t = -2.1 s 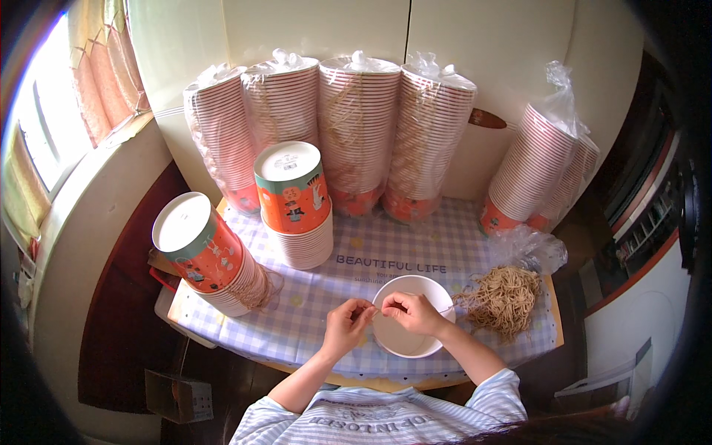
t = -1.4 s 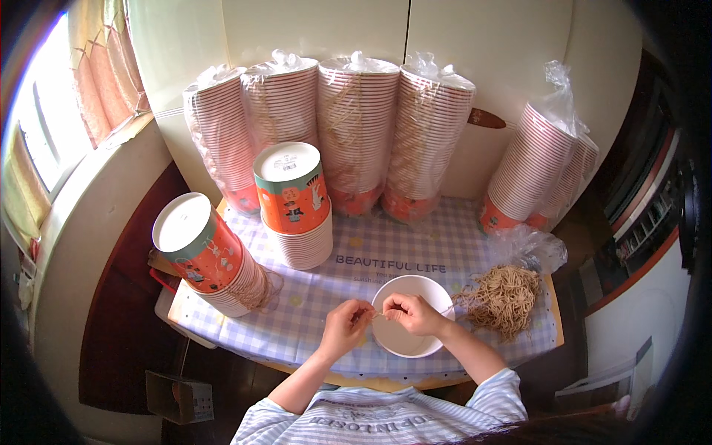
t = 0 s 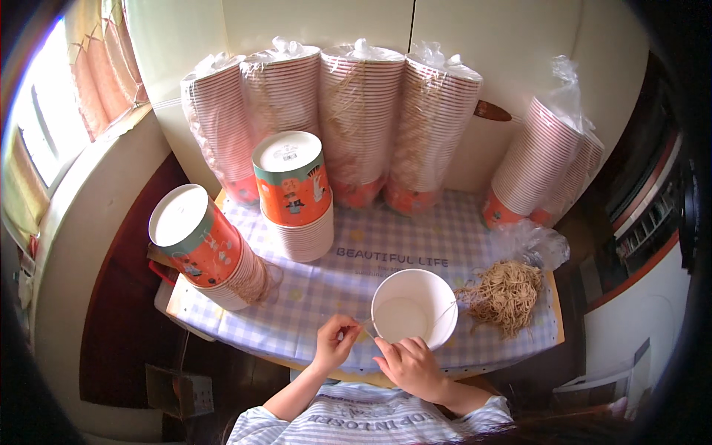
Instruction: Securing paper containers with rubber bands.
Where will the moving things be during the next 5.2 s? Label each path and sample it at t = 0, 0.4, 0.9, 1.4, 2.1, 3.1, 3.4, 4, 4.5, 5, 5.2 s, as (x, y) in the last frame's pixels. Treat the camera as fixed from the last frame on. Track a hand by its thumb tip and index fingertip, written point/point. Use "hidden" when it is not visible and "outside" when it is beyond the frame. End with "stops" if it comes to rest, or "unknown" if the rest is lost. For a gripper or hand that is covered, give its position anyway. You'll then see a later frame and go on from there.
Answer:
orange paper bucket with white interior: (414, 309) (393, 284) (393, 286) (393, 286) (404, 288) (404, 286) (379, 305) (232, 278) (166, 210) (187, 228) (188, 233)
thin tan cord: (370, 335) (383, 337) (384, 339) (384, 337) (410, 328) (424, 336) (385, 327) hidden hidden hidden hidden
left hand: (358, 328)/(355, 325) (366, 340)/(366, 336) (377, 343)/(381, 339) (378, 337)/(381, 337) (375, 316)/(375, 319) (365, 310)/(372, 299) (341, 319)/(344, 309) (199, 306)/(162, 254) (193, 260)/(136, 228) (202, 266)/(158, 236) (205, 269)/(162, 241)
right hand: (380, 360)/(379, 342) (392, 347)/(394, 339) (389, 348)/(391, 344) (390, 348)/(388, 345) (390, 357)/(384, 357) (407, 355)/(409, 347) (413, 354)/(419, 324) (294, 258)/(291, 228) (179, 151)/(187, 149) (215, 235)/(211, 173) (216, 240)/(213, 179)

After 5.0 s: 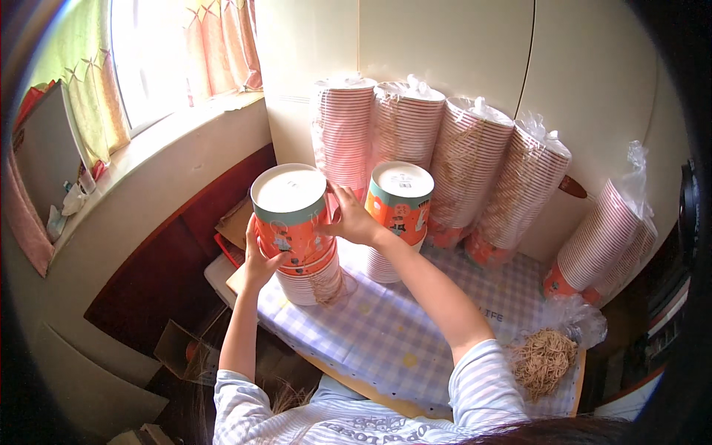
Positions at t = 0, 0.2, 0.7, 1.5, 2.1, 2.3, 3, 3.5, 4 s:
thin tan cord: hidden hidden hidden hidden hidden (495, 354) (445, 359) (447, 363) (436, 362)
left hand: (291, 254)/(256, 213) (292, 258)/(257, 218) (295, 259)/(261, 221) (283, 270)/(253, 252) (381, 350)/(382, 338) (381, 350)/(383, 338) (420, 364)/(425, 350) (443, 363)/(442, 360) (431, 365)/(431, 363)
right hand: (316, 231)/(328, 176) (314, 236)/(328, 181) (319, 246)/(329, 204) (436, 368)/(440, 354) (485, 371)/(489, 366) (484, 368)/(486, 366) (446, 364)/(448, 361) (448, 366)/(450, 362) (437, 366)/(441, 361)

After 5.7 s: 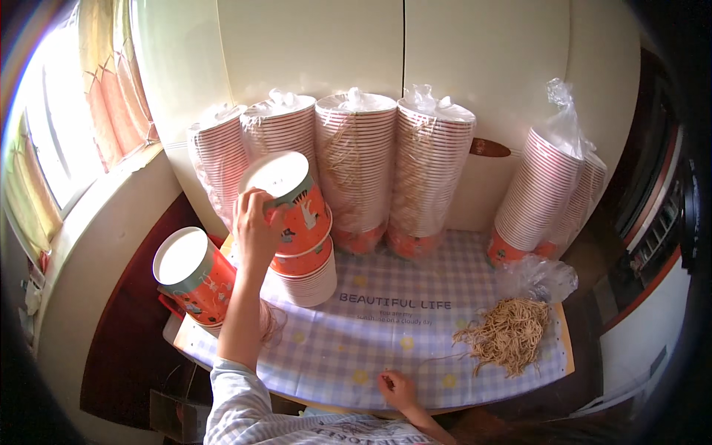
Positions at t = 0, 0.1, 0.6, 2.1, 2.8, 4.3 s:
orange paper bucket with white interior: (286, 202) (285, 187) (374, 335) (382, 336) (381, 337) (381, 347)
thin tan cord: (421, 363) (422, 364) hidden (398, 371) (394, 366) (397, 384)
left hand: (282, 209)/(270, 200) (281, 215)/(267, 206) (322, 317)/(331, 317) (373, 371)/(374, 364) (374, 376)/(377, 368) (381, 387)/(384, 382)
right hand: (379, 379)/(382, 375) (380, 379)/(383, 376) (414, 369)/(414, 370) (397, 373)/(399, 372) (393, 370)/(398, 369) (402, 387)/(406, 377)

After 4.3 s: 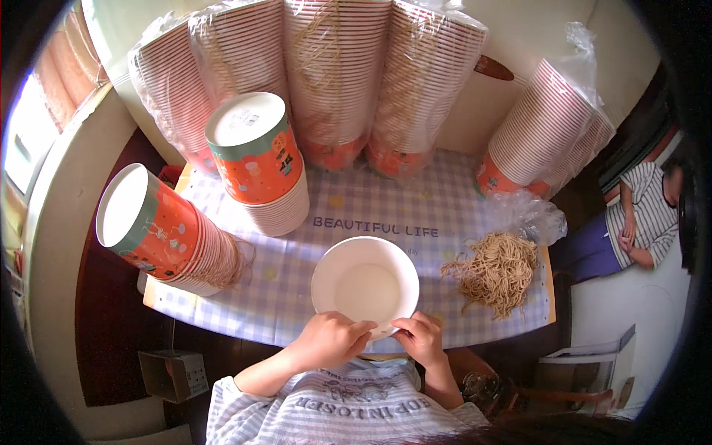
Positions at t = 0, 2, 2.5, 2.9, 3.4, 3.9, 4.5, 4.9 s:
orange paper bucket with white interior: (365, 288) (333, 285) stops
thin tan cord: (385, 330) (390, 319) (382, 308) (383, 311) (383, 308) (372, 314) (387, 312) (388, 312)
left hand: (368, 336)/(370, 329) (374, 317)/(381, 308) (378, 319)/(377, 313) (378, 316)/(378, 315) (373, 309)/(374, 308) (367, 310)/(366, 305) (368, 314)/(371, 306) (376, 305)/(379, 300)
right hand: (389, 331)/(394, 322) (397, 328)/(395, 312) (384, 301)/(386, 294) (387, 312)/(388, 307) (387, 319)/(393, 315) (371, 333)/(376, 329) (395, 315)/(398, 306) (394, 320)/(397, 304)

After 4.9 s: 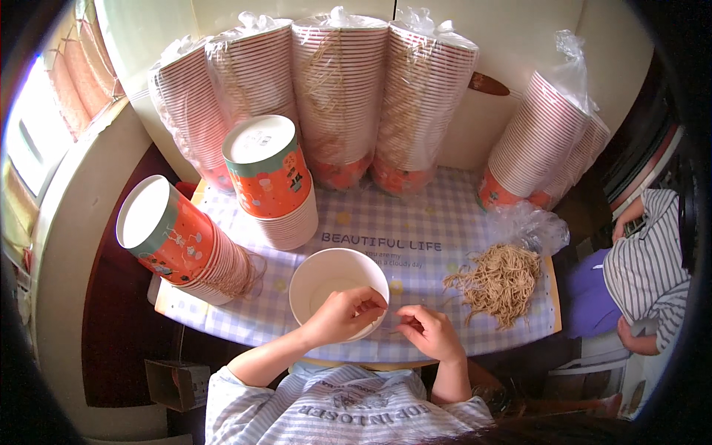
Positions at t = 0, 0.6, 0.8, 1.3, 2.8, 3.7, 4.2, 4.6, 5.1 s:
thin tan cord: (390, 319) (390, 310) (390, 314) (382, 316) (378, 318) (378, 321) stops
left hand: (379, 312)/(382, 307) (389, 322)/(388, 320) (386, 318)/(385, 317) (376, 315)/(377, 313) (367, 324)/(367, 318) (372, 328)/(371, 321) (371, 328)/(374, 309) stops
right hand: (396, 327)/(400, 311) (386, 314)/(396, 299) (386, 326)/(397, 316) (380, 335)/(386, 330) (379, 323)/(391, 310) (377, 326)/(387, 315) (380, 324)/(387, 313) (381, 324)/(385, 316) (380, 330)/(382, 322)

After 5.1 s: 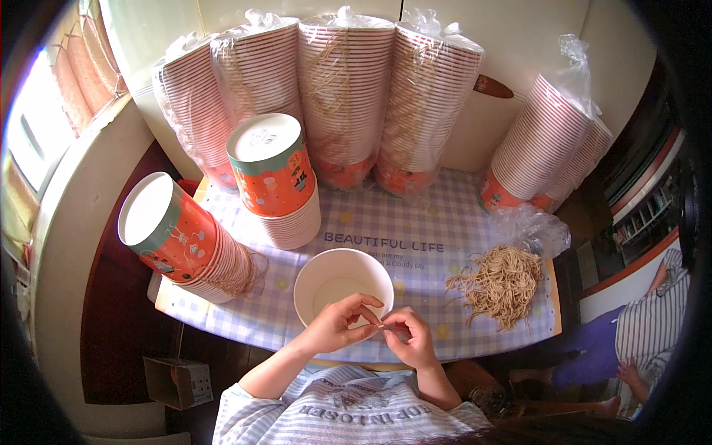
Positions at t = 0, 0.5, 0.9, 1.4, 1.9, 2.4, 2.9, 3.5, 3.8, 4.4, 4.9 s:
left hand: (375, 329)/(378, 307) (378, 331)/(381, 312) (378, 331)/(379, 325) (378, 330)/(378, 325) (379, 330)/(379, 324) (378, 324)/(379, 319) (374, 329)/(375, 322) (377, 331)/(378, 324) (379, 328)/(381, 324) (379, 324)/(377, 321) (378, 322)/(376, 320)

